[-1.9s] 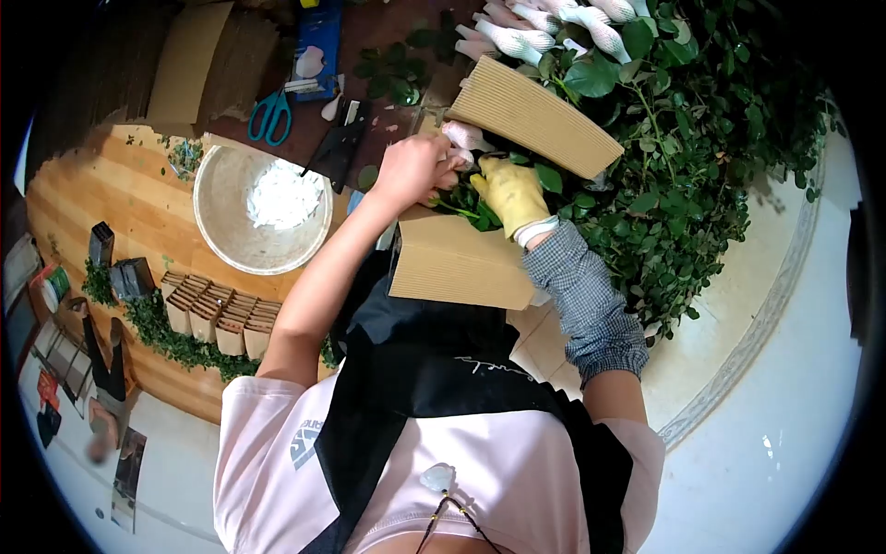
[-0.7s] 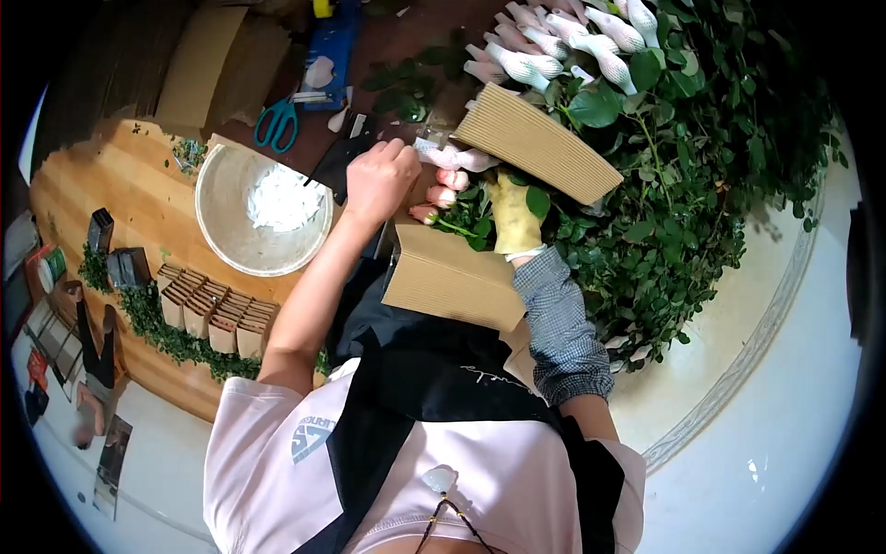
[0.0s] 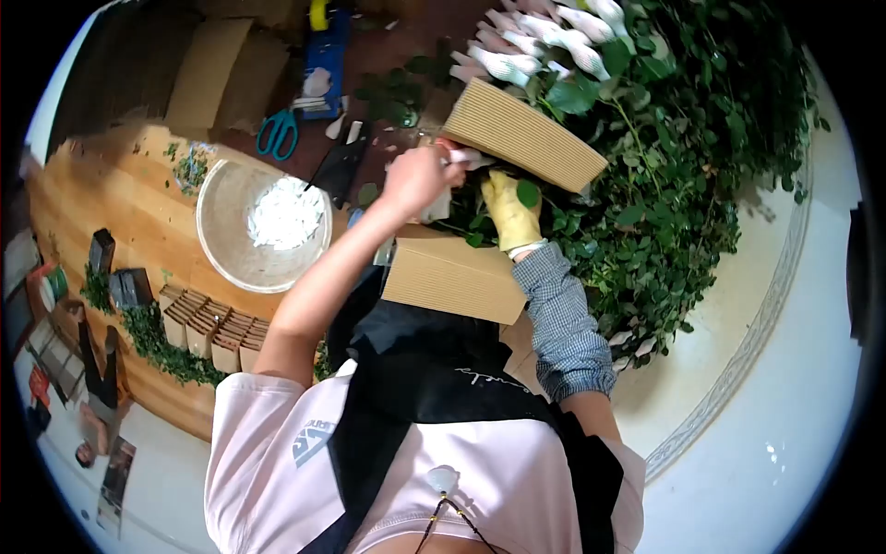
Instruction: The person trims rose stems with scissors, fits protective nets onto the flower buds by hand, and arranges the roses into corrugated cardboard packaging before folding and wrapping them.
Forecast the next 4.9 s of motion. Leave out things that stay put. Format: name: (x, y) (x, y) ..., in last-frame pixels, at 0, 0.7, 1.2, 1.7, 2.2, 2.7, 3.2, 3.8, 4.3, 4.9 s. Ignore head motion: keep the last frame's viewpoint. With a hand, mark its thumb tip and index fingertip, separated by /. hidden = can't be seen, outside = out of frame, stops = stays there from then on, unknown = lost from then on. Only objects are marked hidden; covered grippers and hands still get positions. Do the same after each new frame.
bunch of pink roses: (471, 194) (461, 192) (468, 193) (462, 189) (460, 195) (451, 187) (445, 183) (440, 180) (446, 176) (450, 185)
white foam bud net: (438, 205) (435, 200) (433, 196) (291, 227) hidden hidden hidden hidden hidden hidden
white foam bud net: (467, 158) (459, 153) (460, 153) (269, 221) hidden hidden hidden hidden hidden hidden
left hand: (463, 167)/(447, 167) (233, 225)/(238, 241) (461, 144)/(459, 159) (275, 220)/(271, 227) (349, 210)/(363, 209) (409, 192)/(409, 180) (421, 212)/(411, 199) (426, 219)/(413, 208) (430, 217)/(435, 199) (434, 221)/(429, 208)
right hand: (486, 182)/(493, 177) (486, 176)/(494, 182) (489, 178)/(497, 180) (488, 178)/(495, 177) (489, 203)/(495, 175) (455, 207)/(466, 205) (442, 216)/(456, 204) (445, 216)/(450, 201) (459, 186)/(465, 186) (470, 186)/(468, 184)

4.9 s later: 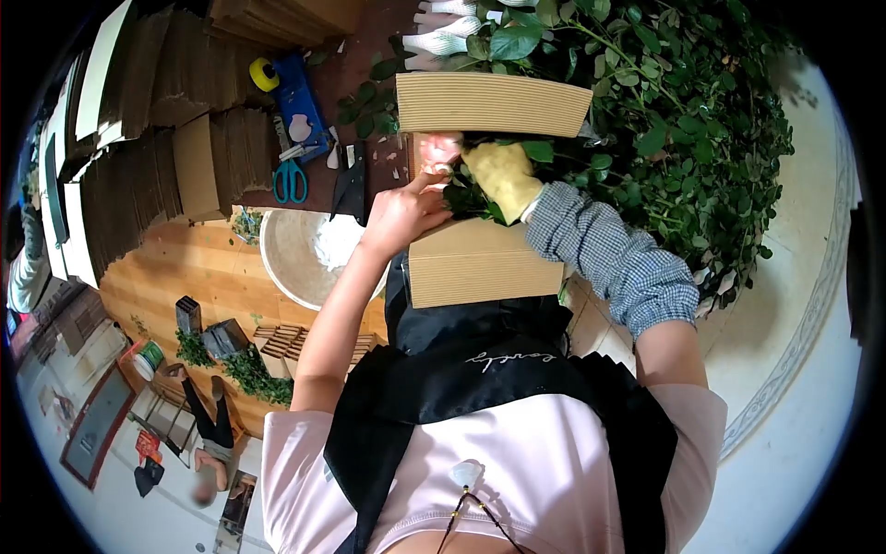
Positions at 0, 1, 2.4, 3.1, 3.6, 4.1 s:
left hand: (446, 213)/(437, 202) (446, 159)/(430, 138) (365, 170)/(373, 168) (446, 188)/(453, 175) (458, 187)/(454, 170) (427, 168)/(445, 185)
right hand: (477, 165)/(476, 163) (475, 168)/(474, 164) (455, 180)/(448, 142) (444, 153)/(452, 116) outside (523, 160)/(505, 117)

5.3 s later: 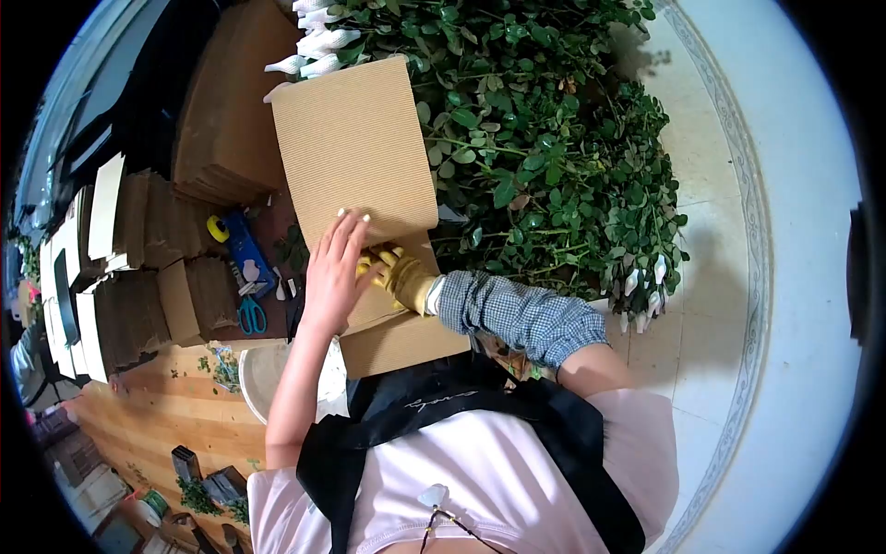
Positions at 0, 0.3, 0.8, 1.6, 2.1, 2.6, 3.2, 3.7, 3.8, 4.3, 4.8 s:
large corrugated cardboard sheet: (363, 180) (364, 201) (368, 184) (366, 187) (358, 184) (363, 175) stops
small cardboard piece: (179, 302) (179, 302) (179, 292) (366, 288) (350, 279) (357, 280) (349, 272) stops
pink rose with leafy stem: hidden hidden hidden hidden hidden (496, 128) (430, 291) (429, 290) (430, 292) (427, 289) (423, 299)
pink rose with leafy stem: hidden hidden hidden hidden hidden hidden (460, 152) (462, 146) (499, 125) (542, 136) (436, 280)
left hand: (376, 249)/(366, 239) (369, 247)/(362, 234) (194, 298)/(165, 297) (359, 274)/(348, 285) (381, 310)/(371, 298) (386, 309)/(376, 288) (354, 281)/(367, 280) (361, 319)/(372, 306) (355, 325)/(385, 313) (377, 316)/(376, 298) (366, 312)/(370, 298)
right hand: (390, 300)/(363, 265) (396, 283)/(370, 265) (391, 299)/(360, 265) (392, 278)/(389, 274) (379, 284)/(362, 265) (531, 136)/(531, 131) (495, 284)/(487, 277) (482, 171)/(492, 159) (537, 148)/(535, 138) (583, 205)/(582, 187) (506, 282)/(495, 270)

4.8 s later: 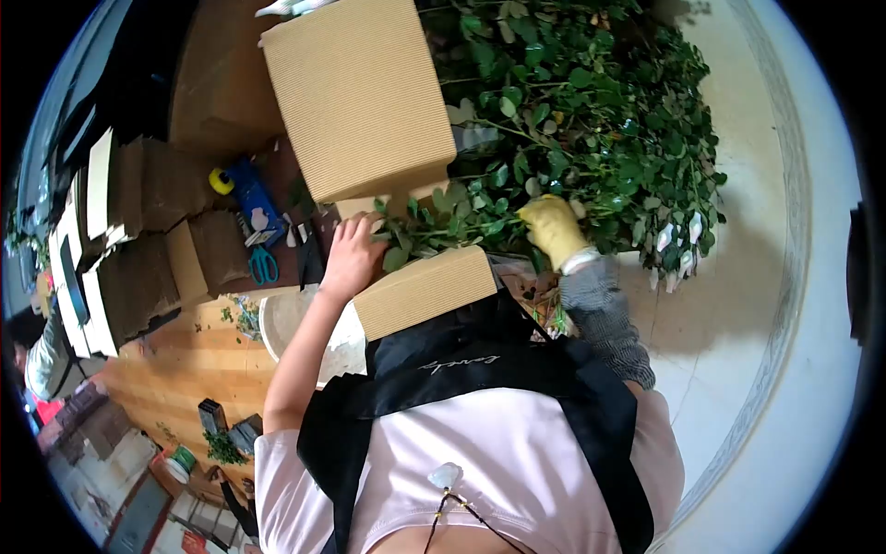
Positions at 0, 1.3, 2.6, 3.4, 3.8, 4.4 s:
pink rose with leafy stem: (457, 222) (419, 241) hidden hidden hidden hidden
pink rose with leafy stem: hidden (429, 220) (451, 211) hidden hidden hidden
pink rose with leafy stem: hidden hidden (566, 32) (435, 210) (447, 192) (447, 192)
white foam bud net: hidden hidden outside (377, 230) (366, 210) (366, 210)
left hand: (379, 257)/(383, 242) (385, 260)/(389, 242) (383, 252)/(375, 217) stops
right hand: (532, 226)/(521, 212) (468, 223)/(458, 218) (604, 71)/(612, 56) (470, 216)/(463, 208) (514, 112)/(511, 91) (584, 78)/(593, 53)

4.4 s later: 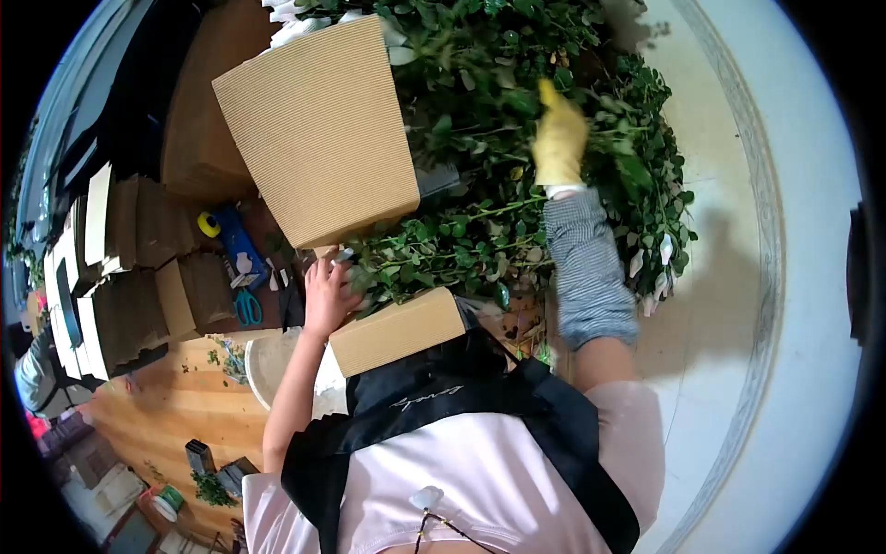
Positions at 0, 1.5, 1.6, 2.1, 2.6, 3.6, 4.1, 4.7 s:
pink rose with leafy stem: (485, 80) (406, 227) stops
white foam bud net: (392, 35) (317, 253) (330, 249) (336, 245) stops
left hand: (355, 292)/(345, 265) (359, 291)/(346, 264) (360, 291)/(347, 263) (358, 289)/(346, 261) (357, 284)/(348, 262) (347, 296)/(344, 270) (342, 271)/(334, 250) (352, 276)/(334, 253)
right hand: (540, 117)/(548, 93) (463, 217)/(448, 211) (461, 219)/(450, 212) (486, 221)/(468, 205) (470, 252)/(463, 244) (442, 233)/(439, 226) (435, 234)/(438, 226) (338, 304)/(309, 283)

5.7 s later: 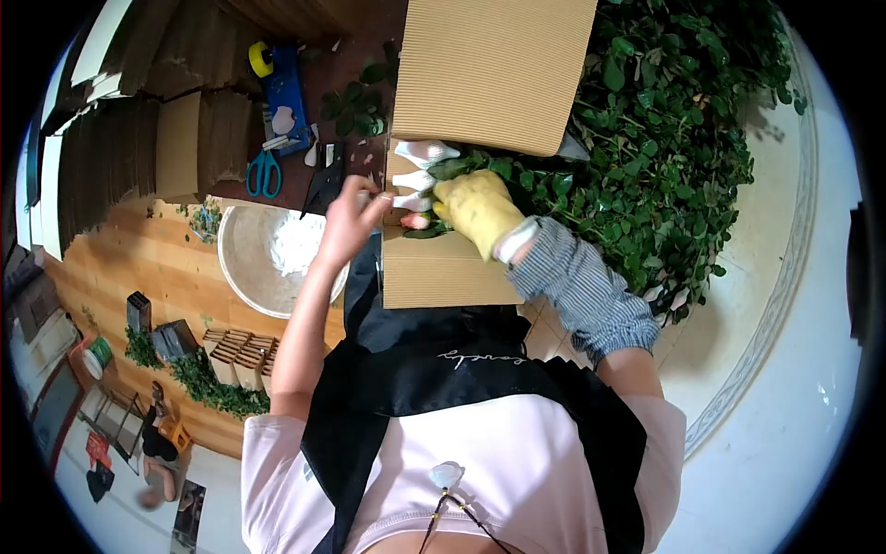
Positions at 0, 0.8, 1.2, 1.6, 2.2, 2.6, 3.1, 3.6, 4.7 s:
pink rose with leafy stem: (471, 158) (471, 158) (471, 158) (474, 158) (468, 153) (468, 153) (465, 151) (466, 152) (452, 158)
white foam bud net: (411, 202) (341, 175) hidden hidden hidden hidden hidden hidden hidden
white foam bud net: (414, 180) (414, 180) (427, 181) (364, 174) hidden hidden hidden hidden hidden
white foam bud net: (414, 157) (414, 157) (414, 157) (414, 157) (326, 170) hidden hidden hidden hidden
white foam bud net: (431, 150) (431, 150) (431, 150) (431, 150) (431, 150) (437, 158) (438, 156) (353, 173) hidden
left hand: (383, 194)/(371, 200) (315, 181)/(319, 181) (415, 182)/(399, 188) (383, 172)/(373, 175) (341, 163)/(331, 161) (412, 175)/(406, 166) (372, 163)/(357, 167) (334, 167)/(334, 165) (391, 193)/(390, 184)
right hand: (437, 213)/(444, 208) (459, 210)/(465, 208) (459, 187)/(465, 184) (454, 183)/(466, 173) (457, 180)/(468, 177) (458, 172)/(470, 172) (456, 168)/(466, 166) (456, 172)/(468, 171) (445, 202)/(441, 183)

